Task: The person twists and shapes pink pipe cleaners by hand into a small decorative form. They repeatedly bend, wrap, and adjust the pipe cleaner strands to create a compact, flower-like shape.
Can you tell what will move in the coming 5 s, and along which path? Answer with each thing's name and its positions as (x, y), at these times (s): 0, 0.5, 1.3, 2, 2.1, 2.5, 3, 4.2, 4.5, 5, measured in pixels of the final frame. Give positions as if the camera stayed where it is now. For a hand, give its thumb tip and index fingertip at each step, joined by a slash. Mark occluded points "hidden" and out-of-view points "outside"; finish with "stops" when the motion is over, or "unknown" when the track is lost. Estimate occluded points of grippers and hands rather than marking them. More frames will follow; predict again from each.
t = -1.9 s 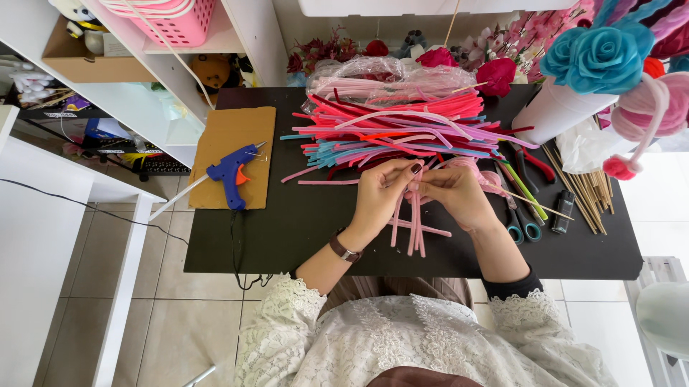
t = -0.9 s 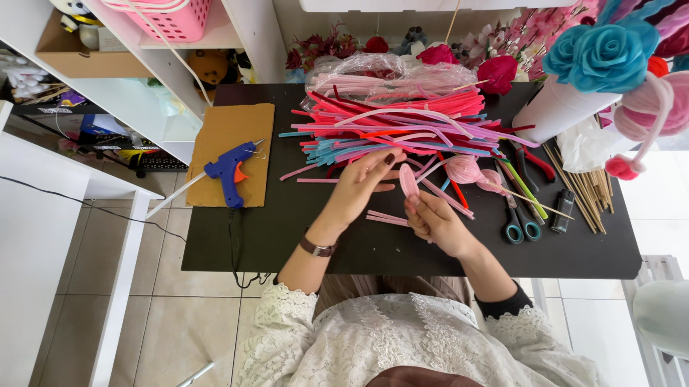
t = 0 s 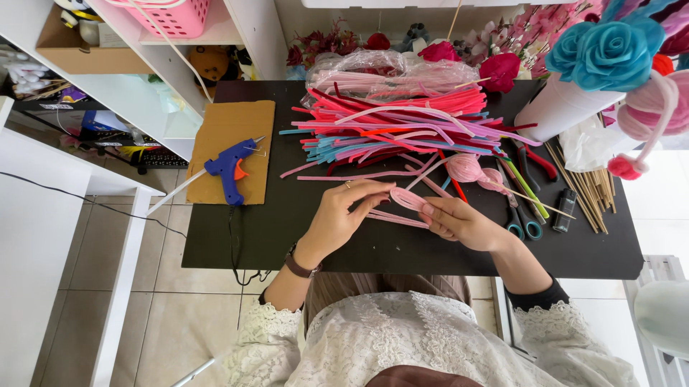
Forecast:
pink pipe cleaner petal bundle: (409, 200) (407, 202) (416, 204) (409, 203) (410, 203) (411, 202) (409, 196) (394, 177) (400, 187) (403, 183)
left hand: (383, 197)/(396, 184) (383, 195)/(394, 194) (394, 204)/(406, 194) (419, 209)/(424, 198) (419, 210)/(424, 198) (419, 210)/(423, 199) (409, 201)/(413, 192) (393, 183)/(396, 173) (403, 193)/(407, 182) (409, 191)/(409, 182)
right hand: (427, 206)/(429, 228) (423, 207)/(425, 229) (430, 207)/(436, 230) (429, 206)/(438, 226) (433, 205)/(435, 226) (429, 206)/(438, 223) (429, 193)/(422, 186) (430, 193)/(429, 198) (429, 184)/(428, 187) (428, 218)/(410, 232)

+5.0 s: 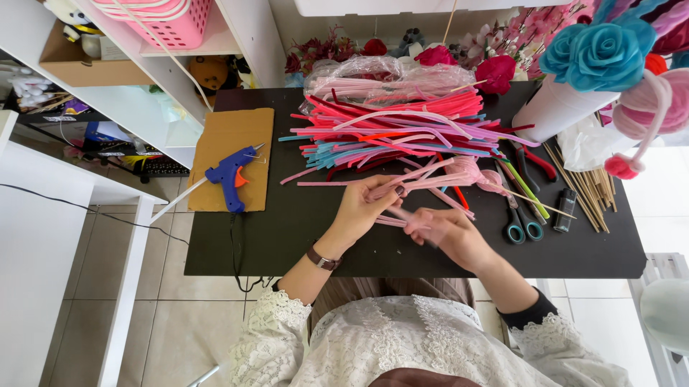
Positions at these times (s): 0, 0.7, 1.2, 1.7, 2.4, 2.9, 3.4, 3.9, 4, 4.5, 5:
pink pipe cleaner petal bundle: (398, 185) (414, 227) (414, 234) (413, 205) (414, 214) (413, 207) (413, 196) (404, 187) (395, 185) (410, 198) (414, 205)
left hand: (404, 192)/(404, 183) (416, 231)/(425, 230) (413, 242)/(419, 237) (415, 216)/(422, 210) (412, 220)/(416, 219) (415, 218)/(419, 211) (405, 203)/(408, 197) (401, 189)/(403, 184) (395, 185)/(398, 181) (406, 196)/(410, 193) (417, 214)/(419, 206)
right hand: (423, 219)/(407, 233) (427, 240)/(420, 240) (423, 247)/(423, 248) (416, 213)/(424, 209) (420, 224)/(419, 220) (412, 217)/(440, 193) (416, 194)/(436, 203) (421, 194)/(435, 181) (417, 208)/(427, 192) (405, 204)/(413, 191) (418, 197)/(429, 190)

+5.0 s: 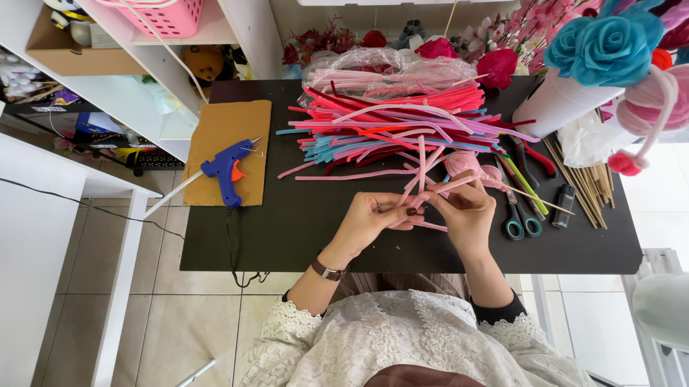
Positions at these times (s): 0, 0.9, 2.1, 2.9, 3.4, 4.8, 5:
pink pipe cleaner petal bundle: (415, 200) (414, 192) (406, 188) (408, 189) (408, 188) (413, 197) (420, 199)
left hand: (418, 209)/(420, 200) (415, 202)/(419, 200) (403, 198)/(409, 195) (403, 197)/(410, 191) (389, 191)/(395, 187) (393, 219)/(402, 184) (415, 207)/(422, 204)
right hand: (419, 192)/(430, 184) (428, 194)/(428, 198) (423, 190)/(422, 191) (415, 189)/(414, 195) (423, 186)/(425, 186) (422, 194)/(420, 200) (420, 199)/(417, 207)

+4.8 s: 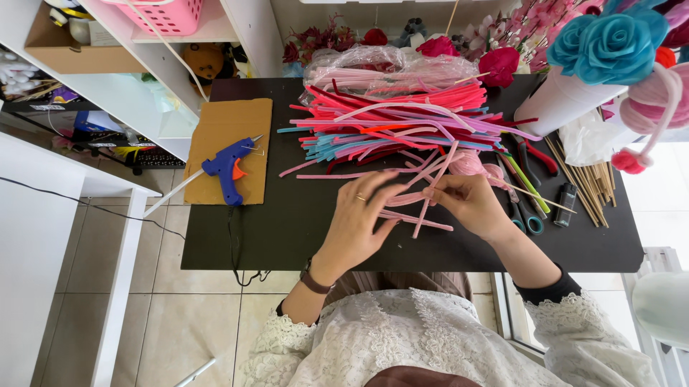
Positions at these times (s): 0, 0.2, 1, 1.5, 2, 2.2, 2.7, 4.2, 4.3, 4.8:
pink pipe cleaner petal bundle: (418, 197) (425, 199) (403, 182) (414, 196) (421, 206) (422, 206) (420, 200) stops
left hand: (397, 218)/(407, 184) (420, 207)/(428, 204) (399, 179)/(396, 180) (410, 193)/(409, 194) (418, 207)/(417, 204) (421, 211)/(420, 203) (419, 201)/(401, 179) (424, 206)/(400, 176) (420, 207)/(397, 180) (424, 197)/(396, 175)
right hand: (427, 194)/(425, 200) (425, 199)/(421, 206) (442, 193)/(460, 164) (447, 198)/(443, 197) (440, 195)/(442, 190) (441, 194)/(439, 188) (431, 190)/(432, 188) (435, 196)/(436, 197) (434, 198)/(437, 200) (429, 201)/(425, 194)

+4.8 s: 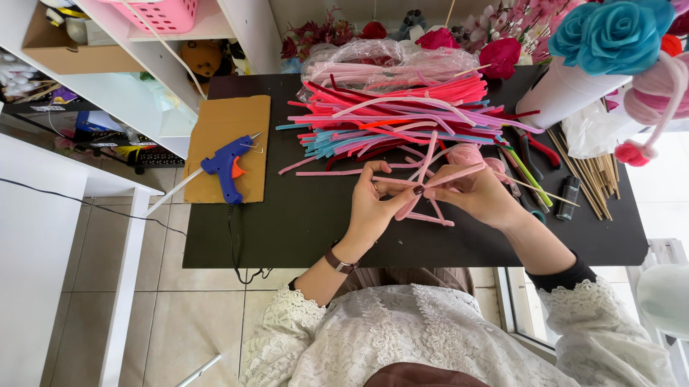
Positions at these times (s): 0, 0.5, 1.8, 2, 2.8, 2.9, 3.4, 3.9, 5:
pink pipe cleaner petal bundle: (418, 191) (398, 175) (402, 184) (412, 187) (387, 166) (395, 169) (424, 215) (410, 185) (422, 186)
left hand: (421, 192)/(392, 171) (398, 170)/(368, 168) (402, 187)/(397, 177) (413, 194)/(399, 175) (393, 170)/(352, 169) (401, 174)/(361, 162) (424, 211)/(424, 197) (410, 182)/(409, 177) (421, 192)/(419, 183)
right hand: (426, 196)/(422, 190) (443, 191)/(446, 185) (472, 177)/(474, 166) (422, 184)/(422, 185) (437, 207)/(434, 217) (475, 191)/(467, 200) (428, 217)/(422, 208) (445, 158)/(436, 150) (437, 195)/(437, 176)

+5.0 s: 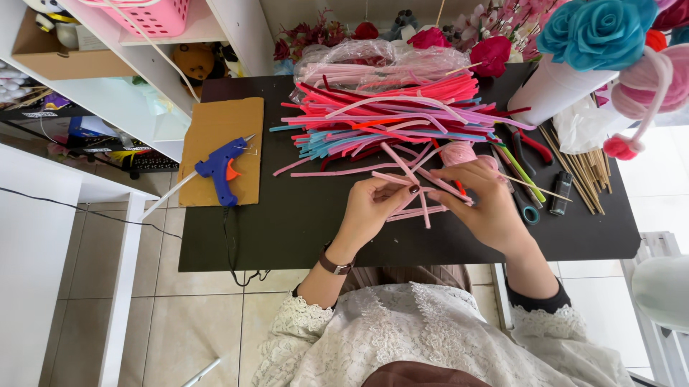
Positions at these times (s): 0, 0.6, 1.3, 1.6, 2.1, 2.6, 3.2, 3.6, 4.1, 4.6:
pink pipe cleaner petal bundle: (416, 186) (410, 180) (408, 180) (408, 184) (404, 185) (404, 181) (406, 182) (409, 186) (416, 205) (412, 203)
left hand: (415, 192)/(413, 183) (417, 217)/(410, 167) (410, 192)/(409, 181) (403, 201)/(399, 184) (406, 190)/(404, 177) (408, 184)/(412, 179) (408, 186)/(412, 182) (412, 192)/(411, 186) (414, 215)/(415, 203) (407, 215)/(408, 201)
right hand: (430, 194)/(430, 175) (414, 185)/(409, 179) (424, 176)/(440, 166) (421, 184)/(430, 182) (413, 189)/(422, 190) (417, 184)/(414, 180) (415, 186)/(414, 183) (415, 182)/(420, 160) (432, 192)/(426, 193) (429, 193)/(423, 180)

